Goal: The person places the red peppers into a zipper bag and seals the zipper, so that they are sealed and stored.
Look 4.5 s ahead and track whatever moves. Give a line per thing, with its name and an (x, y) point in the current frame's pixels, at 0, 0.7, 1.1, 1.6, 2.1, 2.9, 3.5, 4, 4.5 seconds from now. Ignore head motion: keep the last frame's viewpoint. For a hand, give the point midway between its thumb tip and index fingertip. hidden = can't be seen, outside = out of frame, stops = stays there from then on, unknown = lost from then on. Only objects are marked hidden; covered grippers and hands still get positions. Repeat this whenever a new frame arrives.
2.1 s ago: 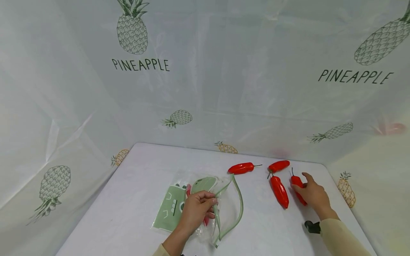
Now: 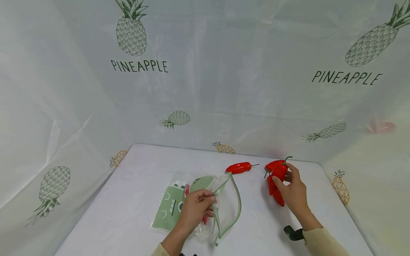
red pepper: (277, 178) (262, 187) (254, 191) (246, 195) (235, 198) (224, 207) (222, 213) (221, 205) (219, 204)
right hand: (284, 174) (268, 180) (259, 183) (250, 187) (239, 191) (224, 200) (218, 204) (220, 197) (218, 195)

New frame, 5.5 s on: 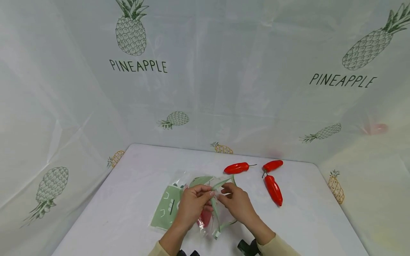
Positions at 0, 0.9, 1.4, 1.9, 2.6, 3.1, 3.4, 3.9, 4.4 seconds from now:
right hand: (220, 194) (264, 183) (279, 179) (282, 178) (277, 181) (274, 183) (274, 185) (273, 184) (271, 182)

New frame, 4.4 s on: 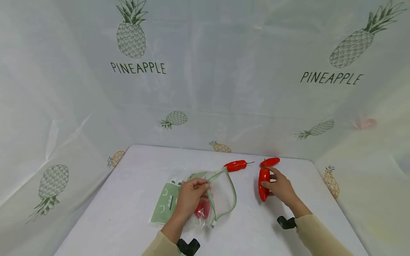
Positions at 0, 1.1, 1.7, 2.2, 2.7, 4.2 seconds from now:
red pepper: (264, 183) (247, 183) (232, 186) (224, 189) (221, 193) (220, 193)
right hand: (267, 178) (250, 175) (236, 178) (227, 185) (222, 190) (218, 186)

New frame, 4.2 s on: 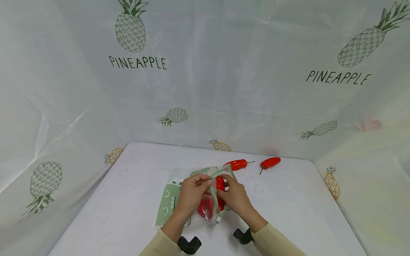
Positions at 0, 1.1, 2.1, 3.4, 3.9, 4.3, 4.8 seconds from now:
right hand: (218, 186) (219, 187) (234, 174) (242, 159) (238, 158) (236, 161) (239, 165)

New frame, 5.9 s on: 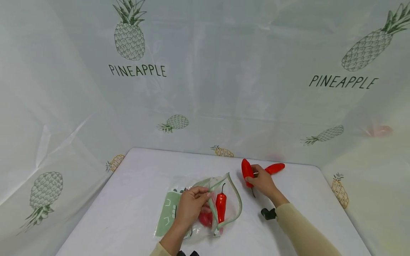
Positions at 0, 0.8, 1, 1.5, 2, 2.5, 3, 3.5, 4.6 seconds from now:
red pepper: (247, 174) (249, 176) (249, 177) (248, 178) (249, 182) (245, 187) (238, 189) (230, 191) (222, 195)
left hand: (212, 195) (214, 194) (215, 194) (214, 194) (214, 194) (215, 194) (216, 194) (218, 192) (219, 190)
right hand: (250, 175) (252, 174) (252, 175) (252, 176) (252, 179) (248, 185) (242, 187) (234, 189) (221, 192)

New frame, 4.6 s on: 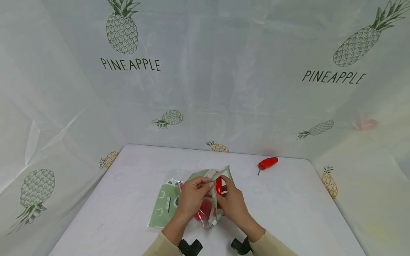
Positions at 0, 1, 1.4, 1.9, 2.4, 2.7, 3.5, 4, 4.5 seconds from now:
red pepper: (218, 189) (216, 189) (215, 188) (203, 203) stops
right hand: (217, 187) (215, 185) (214, 185) (212, 190) (216, 188) (223, 184) (258, 163) (271, 158) (274, 156)

